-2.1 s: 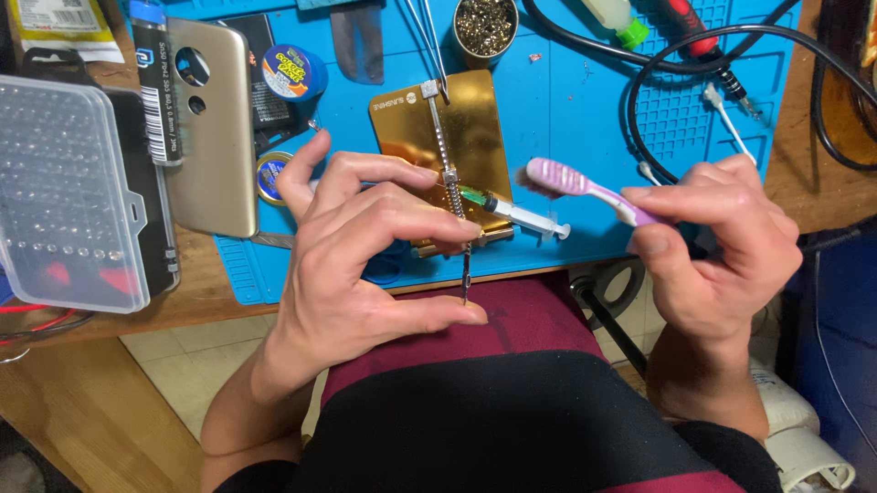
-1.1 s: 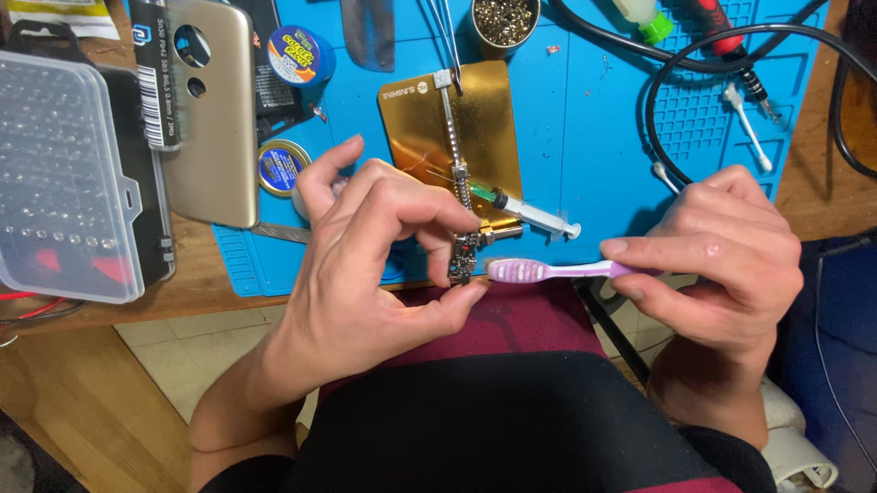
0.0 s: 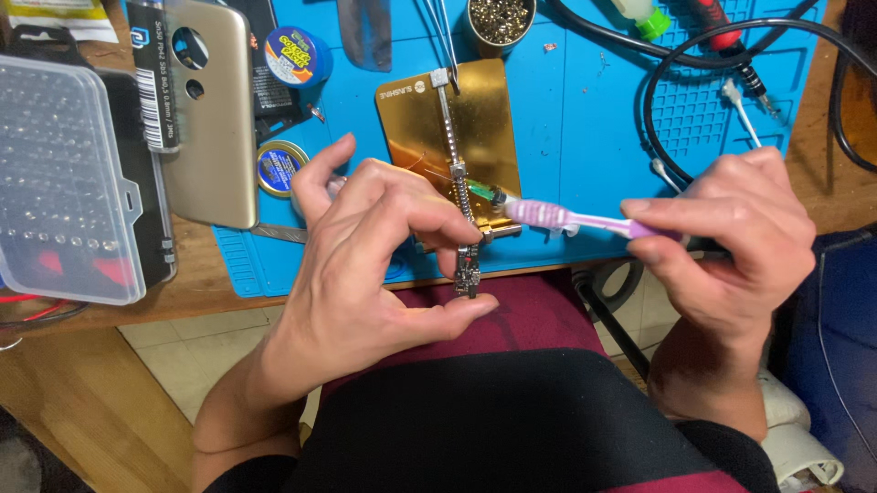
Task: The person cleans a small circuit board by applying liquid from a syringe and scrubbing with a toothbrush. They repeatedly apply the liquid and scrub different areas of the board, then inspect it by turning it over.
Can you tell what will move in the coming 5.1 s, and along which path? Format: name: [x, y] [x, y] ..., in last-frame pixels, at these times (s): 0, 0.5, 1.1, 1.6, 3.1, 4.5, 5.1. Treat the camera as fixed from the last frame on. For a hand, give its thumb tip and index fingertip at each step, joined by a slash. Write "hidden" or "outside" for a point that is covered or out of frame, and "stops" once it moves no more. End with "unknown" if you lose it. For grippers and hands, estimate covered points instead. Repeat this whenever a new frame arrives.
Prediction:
small black circuit board: [467, 270] [498, 280] [505, 284] [506, 285] [506, 297] [474, 277] [478, 285]
purple and white toothbrush: [630, 229] [561, 243] [549, 255] [535, 257] [545, 267] [613, 260] [604, 286]
left hand: [501, 299]/[466, 235] [544, 313]/[483, 237] [547, 303]/[502, 252] [537, 288]/[495, 258] [542, 345]/[494, 245] [514, 322]/[479, 232] [513, 315]/[489, 242]
right hand: [630, 238]/[637, 205] [520, 287]/[516, 263] [525, 282]/[518, 281] [517, 279]/[524, 282] [534, 289]/[531, 300] [620, 257]/[606, 249] [614, 292]/[599, 265]

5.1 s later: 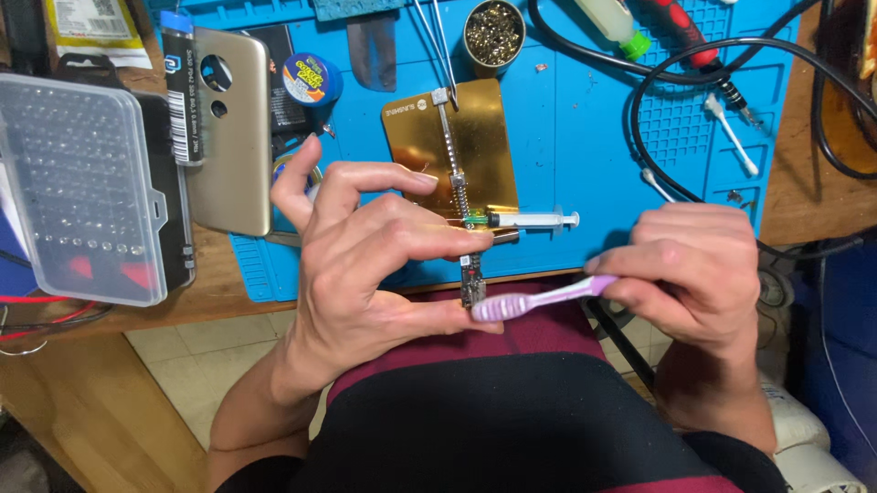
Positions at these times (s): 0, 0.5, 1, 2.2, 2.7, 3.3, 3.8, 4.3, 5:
small black circuit board: [471, 281] [477, 284] [478, 297] [486, 297] [495, 285] [497, 292] stops
purple and white toothbrush: [593, 285] [605, 257] [629, 277] [624, 275] [611, 285] [640, 271] [636, 272] [633, 269] [625, 267]
left hand: [503, 307]/[482, 241] [506, 320]/[485, 247] [503, 337]/[485, 258] [516, 344]/[493, 255] [531, 332]/[507, 245] [522, 335]/[506, 250] [524, 341]/[509, 251] [522, 345]/[507, 248] [520, 340]/[501, 250]
right hand: [602, 290]/[589, 266] [613, 266]/[608, 241] [646, 275]/[628, 245] [639, 272]/[622, 248] [614, 293]/[602, 262] [659, 272]/[641, 236] [651, 270]/[637, 240] [647, 269]/[632, 238] [641, 265]/[626, 241]

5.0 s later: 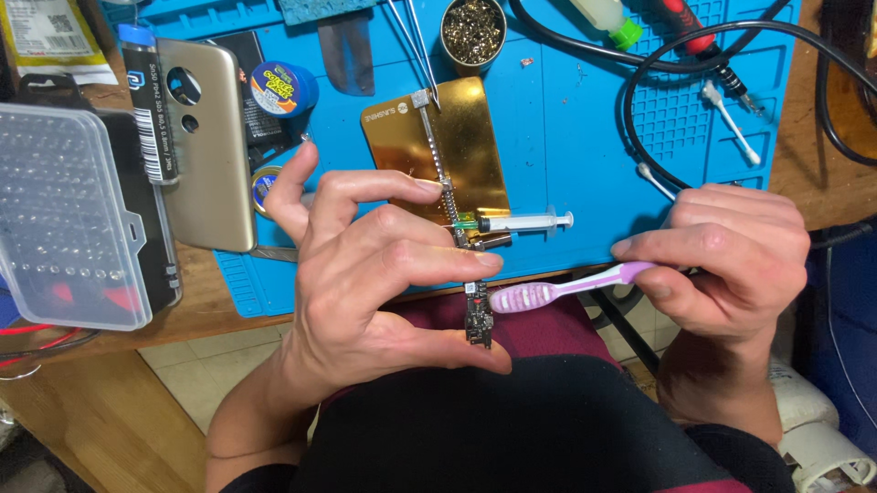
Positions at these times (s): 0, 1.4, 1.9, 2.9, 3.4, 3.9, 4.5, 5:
purple and white toothbrush: [619, 274] [578, 289] [606, 277] [617, 268] [620, 275] [616, 272] [630, 296] [628, 277]
left hand: [508, 363]/[485, 268] [508, 340]/[490, 260] [509, 340]/[481, 257] [508, 357]/[483, 269] stops
right hand: [635, 272]/[620, 245] [580, 294]/[573, 263] [615, 278]/[601, 252] [629, 265]/[614, 241] [633, 273]/[613, 247] [626, 280]/[615, 242] [635, 301]/[627, 263] [633, 283]/[629, 247]

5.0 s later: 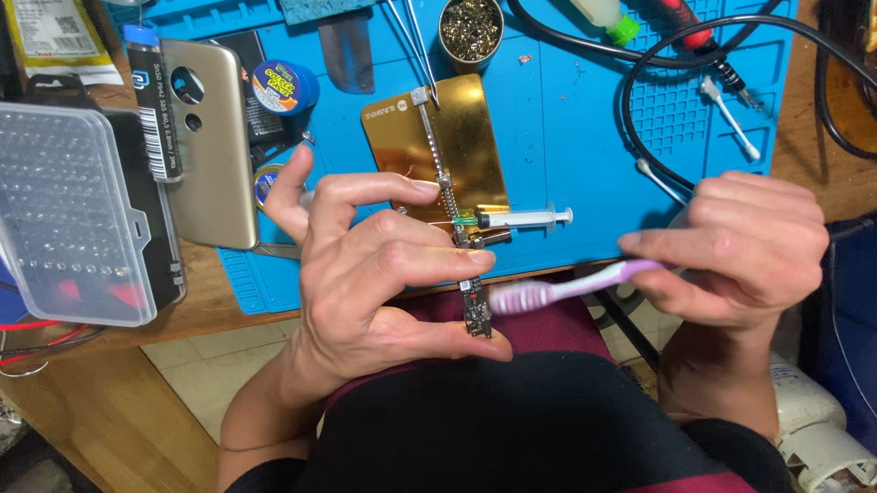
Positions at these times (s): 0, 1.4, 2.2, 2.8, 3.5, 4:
small black circuit board: [476, 305] [476, 302] [474, 307] [457, 289] [399, 266] [438, 280]
purple and white toothbrush: [623, 271] [617, 280] [598, 267] [628, 227] [562, 192] [564, 194]
syringe with green needle hub: [518, 219] [518, 219] [518, 219] [518, 219] [524, 229] [612, 260]
left hand: [507, 348]/[480, 263] [507, 344]/[482, 259] [503, 343]/[478, 261] [495, 337]/[465, 245] [436, 306]/[397, 220] [475, 323]/[443, 240]
right hand: [628, 277]/[624, 241] [619, 286]/[612, 255] [607, 269]/[602, 237] [636, 241]/[638, 202] [523, 240]/[542, 209] [625, 275]/[635, 232]

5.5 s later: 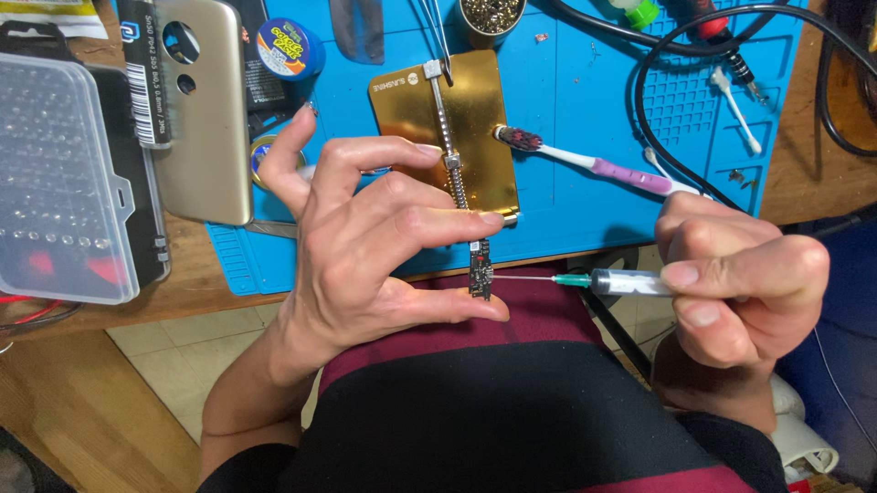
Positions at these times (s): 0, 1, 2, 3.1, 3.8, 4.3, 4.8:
small black circuit board: [481, 268] [481, 263] [482, 266] [484, 266] [485, 265] [481, 260] [460, 235]
syringe with green needle hub: [639, 283] [642, 324] [628, 313] [634, 307] [638, 297] [653, 270] [544, 166]
left hand: [512, 312]/[494, 223] [512, 308]/[498, 223] [513, 313]/[497, 223] [516, 309]/[499, 224] [516, 306]/[500, 222] [509, 302]/[499, 218] [497, 281]/[467, 185]
right hand: [690, 301]/[671, 281] [743, 373]/[699, 327] [731, 373]/[697, 339] [749, 366]/[709, 328] [758, 355]/[719, 319] [783, 327]/[732, 292] [571, 201]/[607, 156]

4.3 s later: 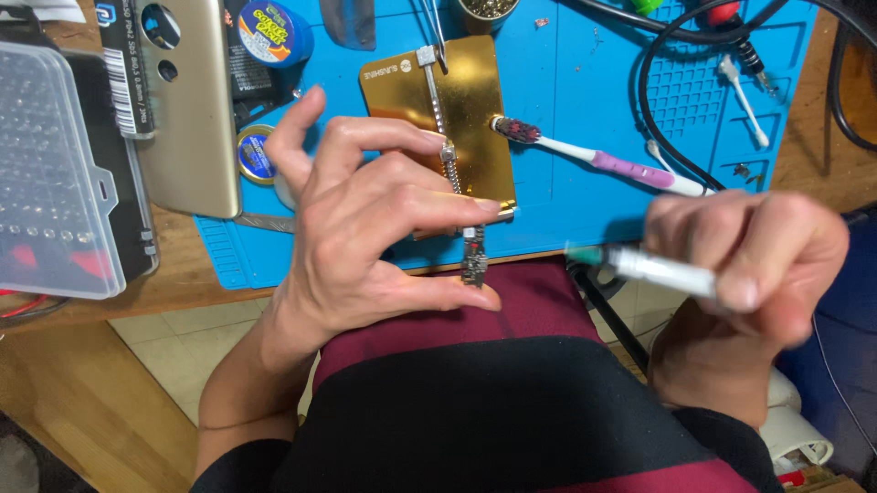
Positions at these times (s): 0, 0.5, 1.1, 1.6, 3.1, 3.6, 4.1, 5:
small black circuit board: [474, 256] [452, 229] [460, 242] [463, 254] [460, 259] [459, 254] [465, 253] [462, 264]
purple and white toothbrush: [600, 160] [600, 160] [590, 234] [593, 252] [597, 244] [594, 256] [587, 263] [607, 248]
syringe with green needle hub: [655, 270] [540, 156] stops
left hand: [502, 300]/[494, 212] [491, 278]/[461, 176] [501, 292]/[469, 190] [503, 311]/[473, 212] [500, 310]/[470, 211] [497, 306]/[468, 207] [505, 310]/[478, 213] [498, 312]/[475, 215]
right hand: [791, 330]/[736, 291] [571, 193]/[609, 147] [573, 242]/[600, 221] [566, 257]/[599, 246] [568, 244]/[602, 240] [563, 256]/[596, 249] [560, 265]/[594, 257] [584, 246]/[617, 240]

